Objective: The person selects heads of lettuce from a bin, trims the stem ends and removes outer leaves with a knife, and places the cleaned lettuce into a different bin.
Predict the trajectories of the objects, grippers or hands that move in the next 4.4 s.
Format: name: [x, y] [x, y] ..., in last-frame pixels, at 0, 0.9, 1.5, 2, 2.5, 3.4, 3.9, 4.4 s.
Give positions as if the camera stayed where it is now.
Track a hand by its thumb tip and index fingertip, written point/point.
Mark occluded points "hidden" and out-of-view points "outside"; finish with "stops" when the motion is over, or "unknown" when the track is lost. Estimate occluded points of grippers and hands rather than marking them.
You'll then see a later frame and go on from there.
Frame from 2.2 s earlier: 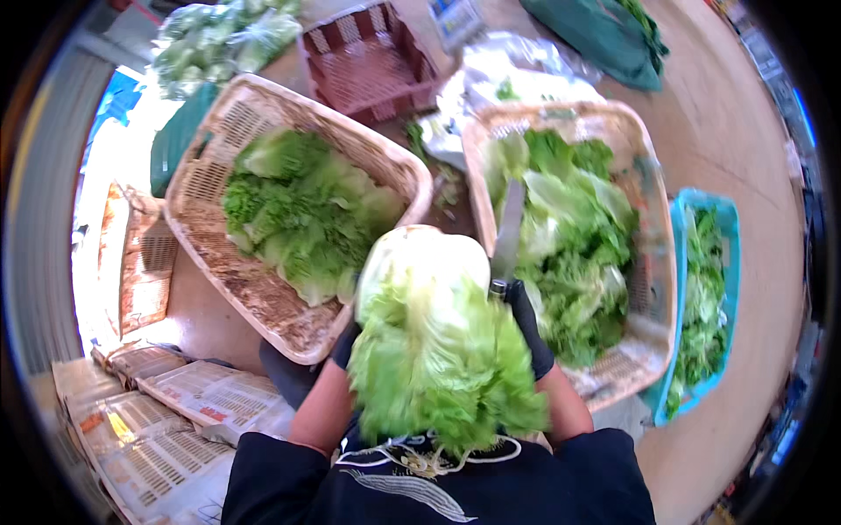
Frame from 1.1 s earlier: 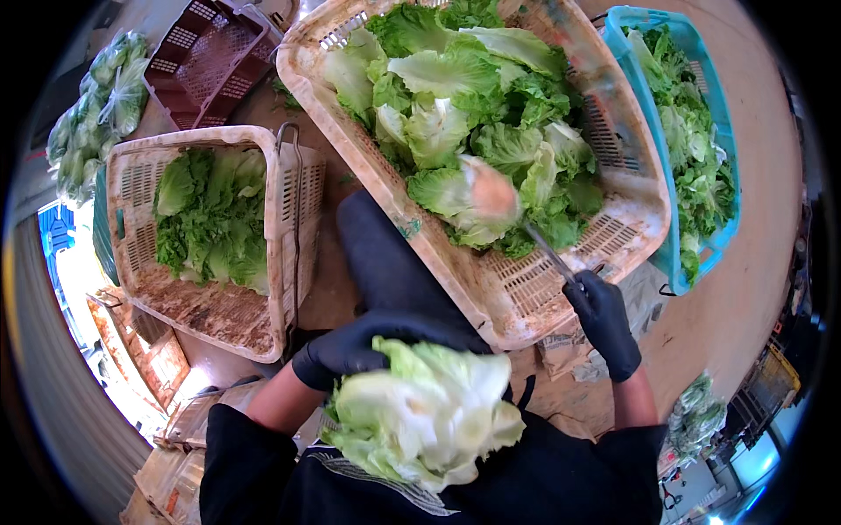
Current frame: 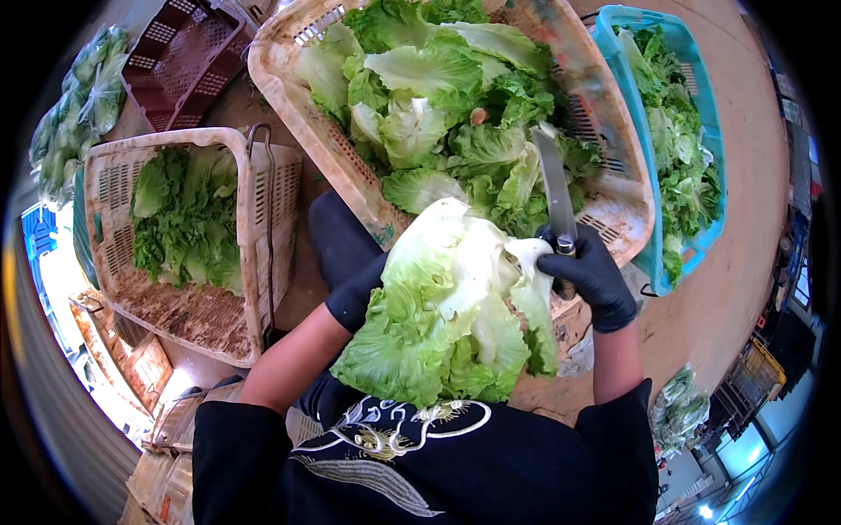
kitchen knife: [557, 203] [503, 334] [564, 228] [560, 200] [552, 161] [465, 282] [386, 247] [396, 239]
left hand: [426, 234]/[454, 235] [426, 248]/[476, 257] [426, 264]/[457, 251] [414, 259]/[437, 240] [424, 273]/[447, 254] [197, 271]/[200, 268] [265, 169]/[245, 157] [270, 166]/[245, 151]
right hand: [538, 254]/[540, 240] [529, 321]/[513, 291] [537, 249]/[520, 240] [504, 239]/[502, 201] [520, 212]/[505, 208] [438, 302]/[433, 303] [367, 265]/[367, 272] [373, 263]/[367, 262]

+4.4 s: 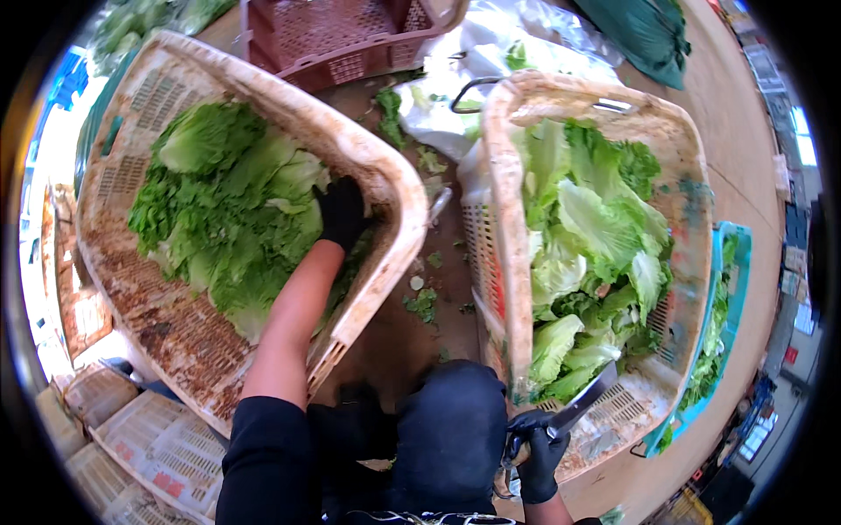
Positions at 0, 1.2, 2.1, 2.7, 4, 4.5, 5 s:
kitchen knife: [573, 411] [619, 467] outside [641, 478] outside [629, 493] [690, 451]
long head of lettuce: [344, 243] [501, 518] [505, 523] outside outside [536, 498] [549, 482]
left hand: [368, 211]/[350, 173] [554, 485]/[569, 457] [573, 488]/[577, 483] outside/[610, 504] outside/[629, 504] [589, 469]/[595, 451] [592, 448]/[598, 436]
right hand: [530, 425]/[524, 422] [580, 502]/[583, 478] outside/[633, 520] [635, 486]/[632, 481] outside/[640, 522] [618, 520]/[633, 494] [673, 464]/[687, 439]

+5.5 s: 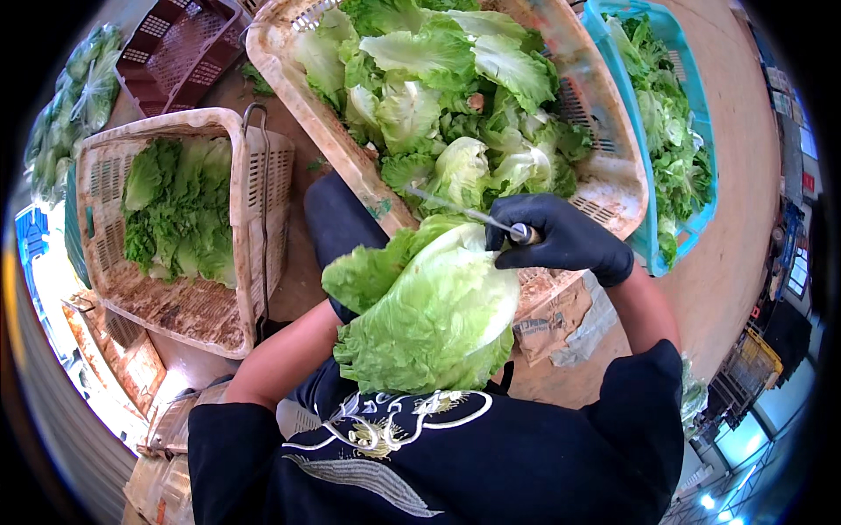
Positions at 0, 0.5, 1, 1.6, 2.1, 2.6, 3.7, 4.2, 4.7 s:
kitchen knife: [480, 217] [493, 235] [590, 145] [582, 195] [498, 224] [608, 263] hidden [571, 228] [468, 206]
long head of lettuce: [427, 308] [438, 299] [452, 283] [517, 280] [478, 308] [467, 307] [502, 218] [463, 238] [404, 205]
left hand: [431, 246]/[456, 242] [471, 246]/[498, 240] [442, 235]/[472, 240] [462, 159]/[482, 158] [405, 180]/[419, 161] [438, 250]/[464, 242] [397, 280]/[410, 158] [402, 209]/[431, 198] [361, 203]/[397, 169]
right hand: [499, 263]/[496, 242] [521, 260]/[522, 239] [578, 184]/[574, 182] [551, 228]/[538, 214] [448, 269]/[446, 251] [552, 252]/[556, 222] [511, 212]/[488, 193] [515, 255]/[519, 236] [485, 247]/[481, 213]

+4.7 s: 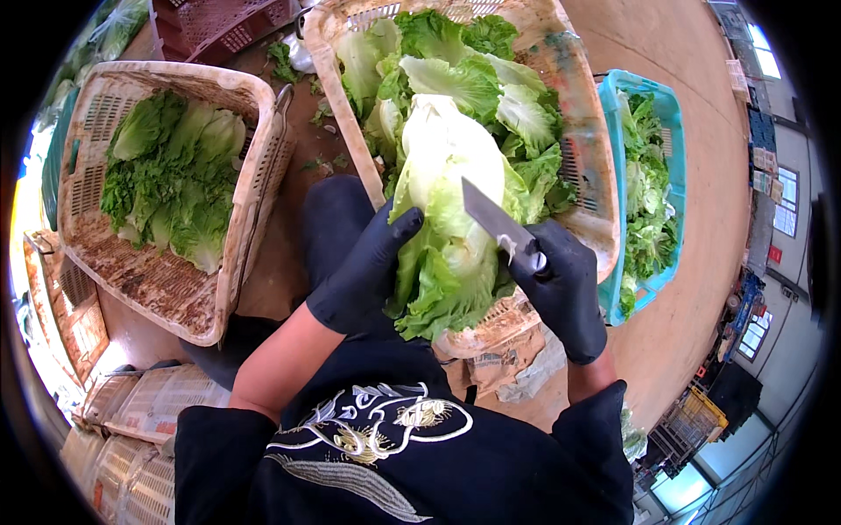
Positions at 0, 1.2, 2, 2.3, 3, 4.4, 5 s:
kitchen knife: [503, 228] [468, 122] [486, 175] [561, 146] [483, 243] [576, 206] [481, 163]
long head of lettuce: [449, 217] [449, 235] [445, 252] [440, 273] [419, 247] [392, 236] [364, 236]
left hand: [420, 204]/[440, 183] [438, 240]/[427, 168] [451, 226]/[458, 199] [425, 208]/[449, 213] [377, 175]/[404, 167] [323, 172]/[365, 157] [355, 186]/[376, 168]
right hand: [509, 266]/[515, 236] [476, 176]/[479, 149] [524, 211]/[528, 194] [580, 182]/[586, 170] [487, 262]/[494, 248] [546, 235]/[555, 222] [455, 240]/[475, 198]

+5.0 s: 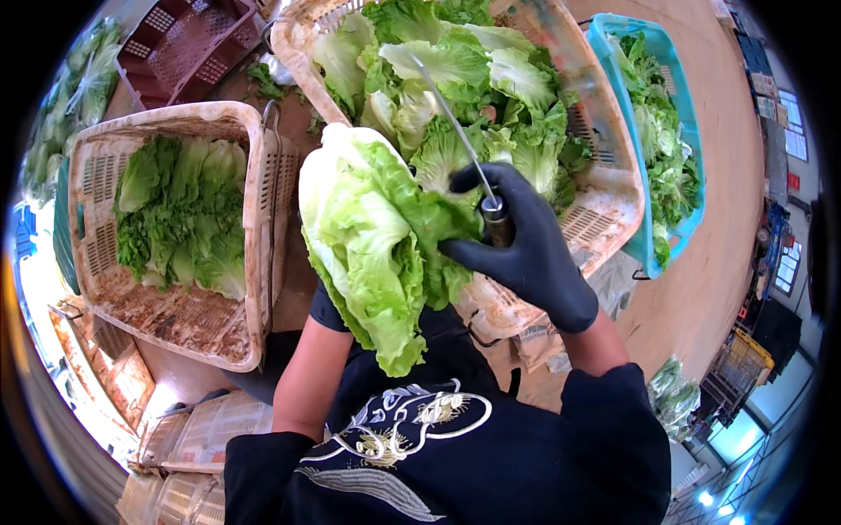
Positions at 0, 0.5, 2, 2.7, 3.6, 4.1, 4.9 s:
kitchen knife: [467, 147] [733, 110] [457, 168] [541, 155] [554, 233] [503, 138] [435, 128]
long head of lettuce: [371, 243] [398, 273] [440, 263] [425, 252] [452, 319] [369, 295] [382, 304]
left hand: [349, 195]/[369, 171] [375, 195]/[419, 179] [410, 228]/[407, 179] [425, 233]/[406, 177] [447, 301]/[478, 240] [365, 197]/[386, 178] [391, 233]/[419, 214]
right hand: [454, 236]/[468, 187] [730, 173]/[682, 90] [472, 241]/[482, 230] [569, 234]/[573, 222] [562, 247]/[565, 264] [482, 191]/[481, 185] [477, 162]/[476, 153]

